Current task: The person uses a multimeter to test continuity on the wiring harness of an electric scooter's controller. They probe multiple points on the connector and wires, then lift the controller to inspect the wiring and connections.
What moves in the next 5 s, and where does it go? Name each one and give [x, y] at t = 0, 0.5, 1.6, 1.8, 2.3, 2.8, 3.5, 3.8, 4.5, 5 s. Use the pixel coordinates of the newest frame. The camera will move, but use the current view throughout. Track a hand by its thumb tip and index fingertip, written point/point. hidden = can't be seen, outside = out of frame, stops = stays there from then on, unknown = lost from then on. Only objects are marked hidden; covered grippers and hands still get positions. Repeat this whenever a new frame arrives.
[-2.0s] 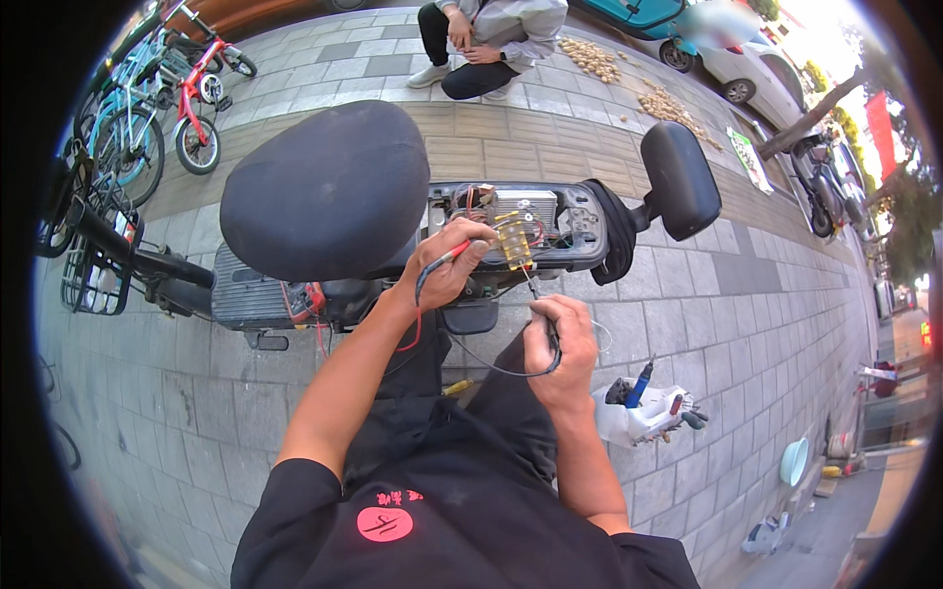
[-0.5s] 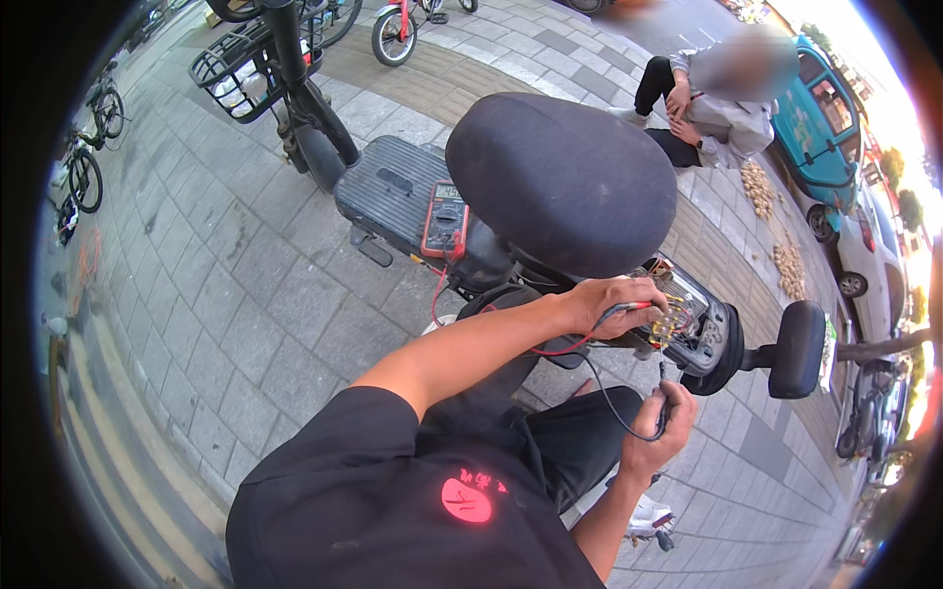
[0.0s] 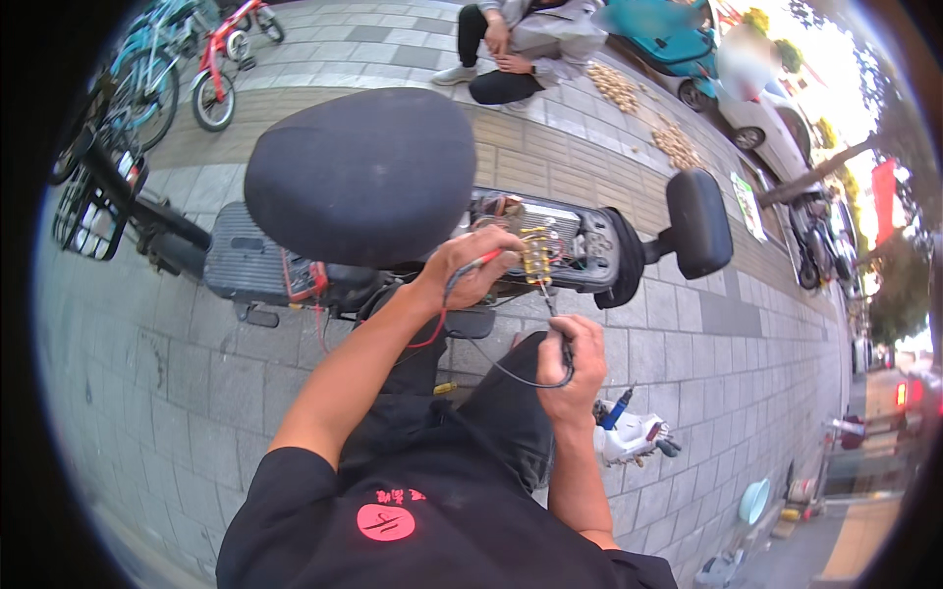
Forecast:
red multimeter probe: [488, 258] [486, 257] [447, 252] [451, 253] [444, 249] [444, 251] [436, 254] [445, 260] [460, 257] [461, 257]
black multimeter probe: [556, 315] [555, 318] [579, 289] [578, 282] [570, 276] [574, 282] [571, 335] [562, 356] [560, 331] [555, 317]
left hand: [514, 257]/[518, 246] [514, 259]/[516, 248] [480, 235]/[485, 251] [484, 237]/[486, 251] [476, 233]/[482, 248] [474, 232]/[483, 247] [472, 236]/[481, 256] [485, 244]/[491, 261] [500, 242]/[502, 252] [500, 243]/[501, 251]
right hand: [554, 337]/[558, 320] [553, 339]/[558, 321] [565, 272]/[555, 285] [563, 267]/[557, 277] [554, 262]/[547, 270] [557, 268]/[551, 274] [560, 328]/[545, 334] [555, 351]/[535, 356] [568, 353]/[560, 350] [560, 338]/[552, 334]

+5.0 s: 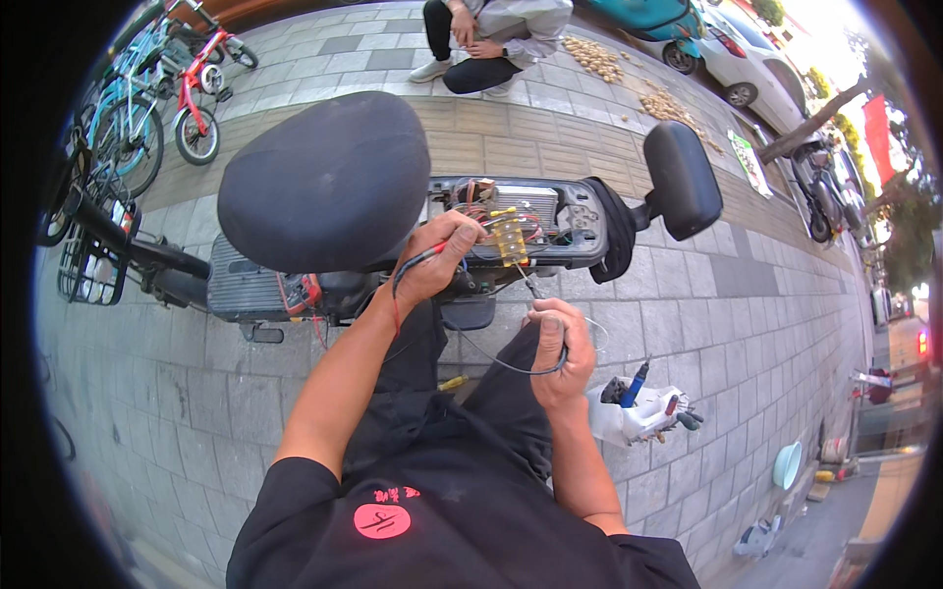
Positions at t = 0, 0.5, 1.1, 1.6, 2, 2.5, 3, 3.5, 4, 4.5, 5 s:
red multimeter probe: [436, 249] [454, 244] [458, 244] [464, 244] [465, 244] [465, 244] [465, 242] [466, 244] [426, 239] [431, 227] [429, 228]
black multimeter probe: [538, 297] [544, 297] [546, 295] [544, 294] [542, 294] [544, 293] [542, 292] [545, 295] [565, 282] [545, 265] [554, 276]
left hand: [472, 229]/[477, 237] [485, 229]/[487, 233] [489, 227]/[490, 232] [493, 229]/[495, 230] [495, 229]/[494, 230] [495, 229]/[494, 230] [495, 229]/[494, 229] [496, 231]/[496, 231] [460, 220]/[471, 224] [458, 210]/[464, 200] [457, 208]/[463, 202]
right hand: [545, 318]/[538, 315] [562, 312]/[548, 312] [565, 309]/[554, 301] [562, 307]/[552, 298] [561, 307]/[553, 299] [562, 307]/[553, 298] [561, 307]/[553, 299] [573, 309]/[558, 302] [560, 268]/[544, 279] [533, 247]/[532, 261] [536, 264]/[526, 269]

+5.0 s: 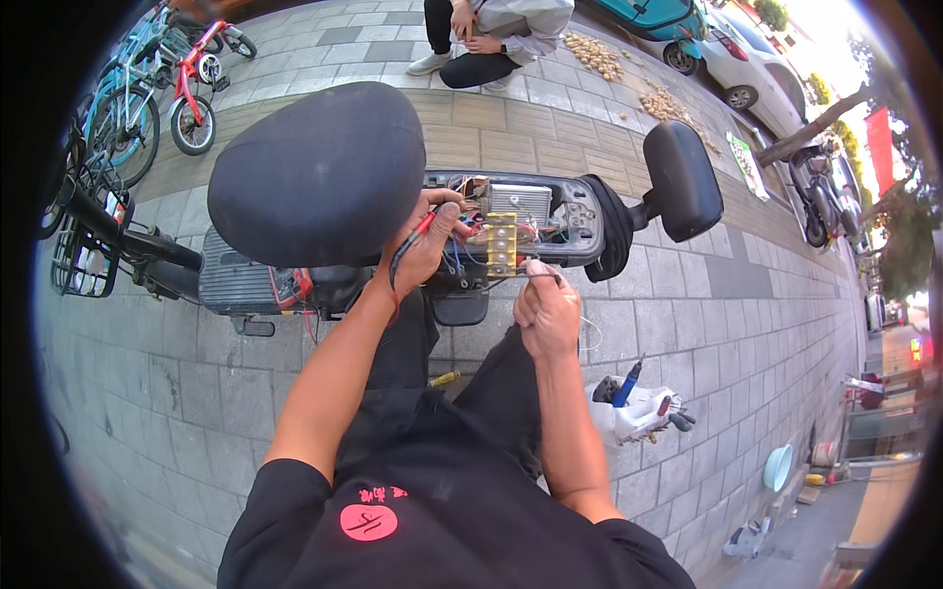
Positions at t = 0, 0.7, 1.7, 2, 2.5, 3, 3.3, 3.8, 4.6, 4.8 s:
red multimeter probe: [426, 222] [403, 236] [439, 276] [436, 263] [440, 255] [430, 256] stops
black multimeter probe: [551, 274] [557, 297] [570, 367] [571, 361] [572, 359] [570, 356] [571, 354] [571, 352] [565, 346] [559, 343]
left hand: [455, 203]/[461, 196] [440, 220]/[453, 225] [473, 266]/[477, 252] [472, 253]/[479, 246] [472, 247]/[479, 243] [464, 252]/[473, 249] [468, 248]/[477, 248] [465, 245]/[475, 247] [461, 256]/[472, 255] [461, 255]/[474, 252]
right hand: [533, 262]/[523, 267] [545, 298]/[537, 295] [566, 365]/[566, 351] [566, 359]/[566, 345] [566, 356]/[565, 344] [564, 352]/[563, 339] [564, 349]/[563, 336] [565, 347]/[564, 334] [558, 343]/[557, 330] [551, 341]/[554, 326]

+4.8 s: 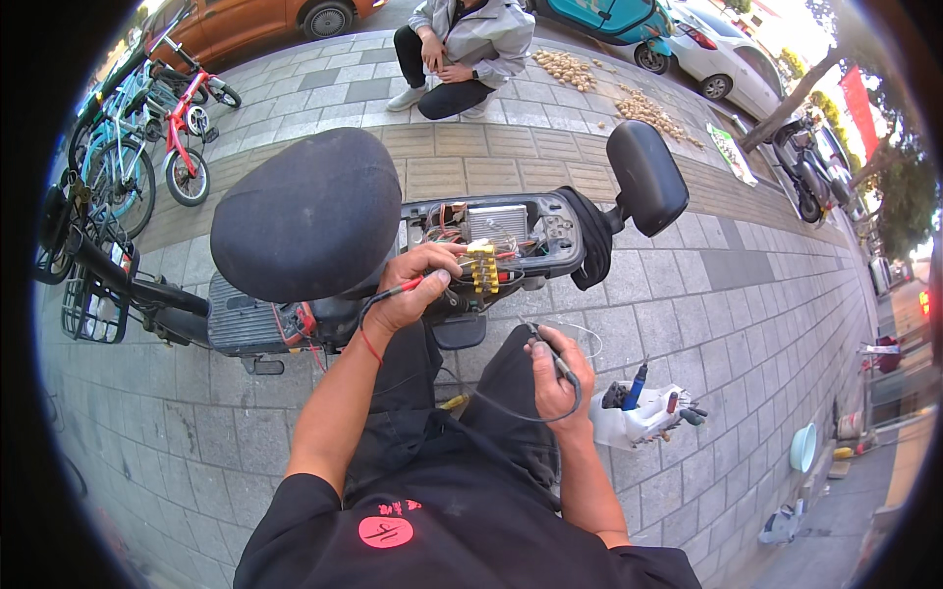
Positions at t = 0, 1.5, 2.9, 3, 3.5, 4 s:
red multimeter probe: [411, 284] [411, 283] [413, 282] [412, 282] [413, 281] [434, 275]
black multimeter probe: [548, 349] [525, 323] [523, 316] [523, 316] [524, 312] [537, 300]
right hand: [540, 348]/[541, 334] [503, 318]/[507, 302] [500, 309]/[505, 291] [501, 309]/[505, 291] [506, 309]/[507, 292] [521, 302]/[521, 289]

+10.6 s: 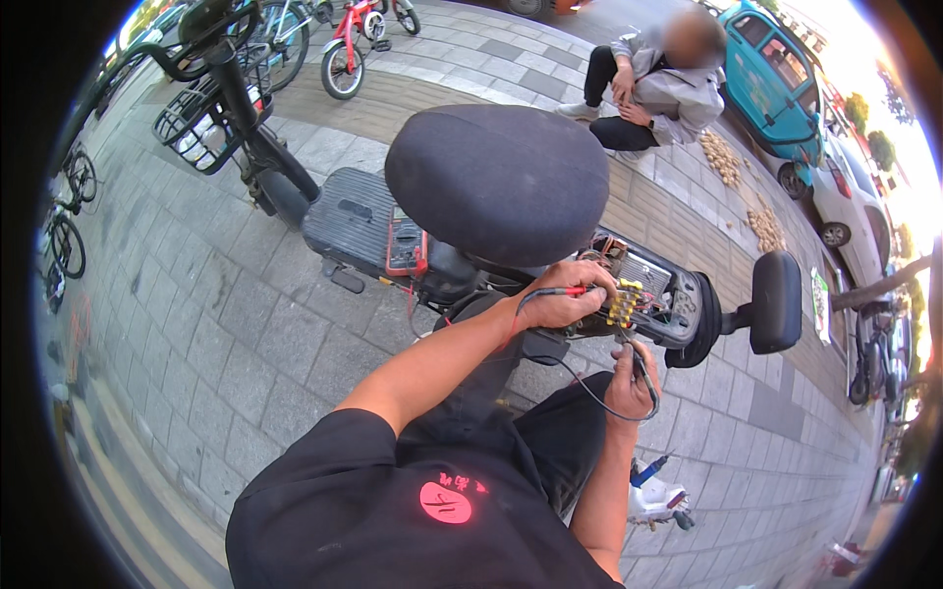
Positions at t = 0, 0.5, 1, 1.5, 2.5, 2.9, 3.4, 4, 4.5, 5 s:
red multimeter probe: [575, 292] [560, 286] [563, 281] [562, 279] [556, 274] [577, 281] [578, 281] [575, 285] stops
left hand: [597, 295]/[607, 296] [589, 289]/[599, 290] [589, 283]/[599, 283] [590, 278]/[598, 280] [592, 278]/[601, 278] [601, 283]/[608, 282] [601, 283]/[609, 282] [597, 290]/[607, 289] stops

